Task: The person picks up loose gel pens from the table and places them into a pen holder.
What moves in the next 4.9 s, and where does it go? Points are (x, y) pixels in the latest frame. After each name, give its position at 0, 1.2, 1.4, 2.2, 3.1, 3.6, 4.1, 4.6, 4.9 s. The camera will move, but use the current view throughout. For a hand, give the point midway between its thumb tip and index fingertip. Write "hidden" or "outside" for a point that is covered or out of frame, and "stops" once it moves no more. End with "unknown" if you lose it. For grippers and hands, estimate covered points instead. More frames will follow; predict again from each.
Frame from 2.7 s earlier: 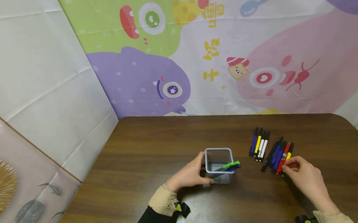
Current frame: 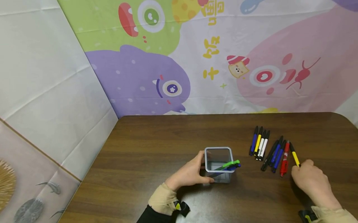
yellow pen with black grip: (296, 159) (306, 151) (308, 150) (304, 144) (278, 140) (257, 142) (241, 152) (233, 159) (230, 162)
right hand: (295, 166) (311, 152) (313, 149) (312, 142) (290, 136) (271, 136) (245, 145) (236, 150) (233, 152)

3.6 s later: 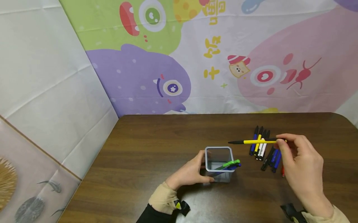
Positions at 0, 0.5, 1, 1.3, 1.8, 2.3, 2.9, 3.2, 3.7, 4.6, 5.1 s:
yellow pen with black grip: (257, 142) (241, 152) (234, 158) (230, 161) (227, 163) stops
red pen: (284, 172) (284, 172) (284, 172) (284, 172) (284, 172) (284, 172) (284, 172) (284, 172) (284, 172) (287, 157) (288, 157)
right hand: (271, 136) (246, 145) (236, 149) (234, 152) (231, 153) (230, 154) (234, 152) (244, 149) (268, 146) (280, 158) (278, 162)

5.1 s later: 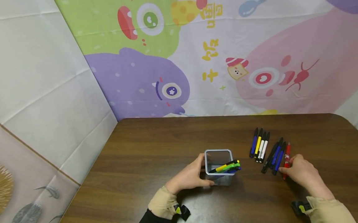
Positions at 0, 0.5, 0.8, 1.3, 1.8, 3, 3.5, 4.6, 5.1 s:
red pen: (287, 160) (287, 159) (287, 159) (289, 159) (290, 157) (299, 148) (299, 146) (290, 145) (281, 145)
right hand: (278, 164) (278, 166) (278, 170) (281, 169) (284, 167) (295, 147) (296, 140) (294, 136) (289, 135)

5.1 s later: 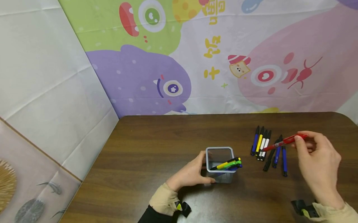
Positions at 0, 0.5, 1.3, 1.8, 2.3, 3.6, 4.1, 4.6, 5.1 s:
red pen: (284, 142) (277, 143) (269, 142) (265, 143) (260, 145) (243, 153) (235, 156) (231, 158) (228, 159)
right hand: (291, 133) (284, 133) (280, 133) (276, 134) (271, 136) (251, 144) (242, 148) (239, 150) (236, 151)

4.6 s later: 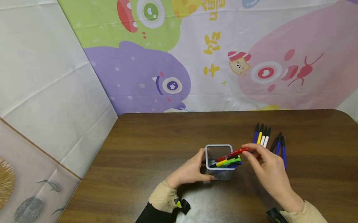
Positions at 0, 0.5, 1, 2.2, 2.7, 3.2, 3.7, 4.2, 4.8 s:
right hand: (238, 148) (236, 148) (233, 150) (233, 150) (241, 145) (259, 143) (272, 148) (274, 155) (275, 158)

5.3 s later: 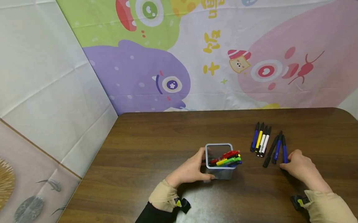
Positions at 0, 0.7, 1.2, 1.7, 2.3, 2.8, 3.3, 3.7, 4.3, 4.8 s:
blue pen with black grip: (285, 153) (288, 152) (291, 150) (293, 148) (298, 147) (301, 145) (304, 148) (305, 148) (293, 151) (288, 148)
right hand: (278, 159) (281, 155) (286, 152) (288, 149) (294, 147) (302, 144) (305, 142) (303, 139) (288, 137) (282, 136)

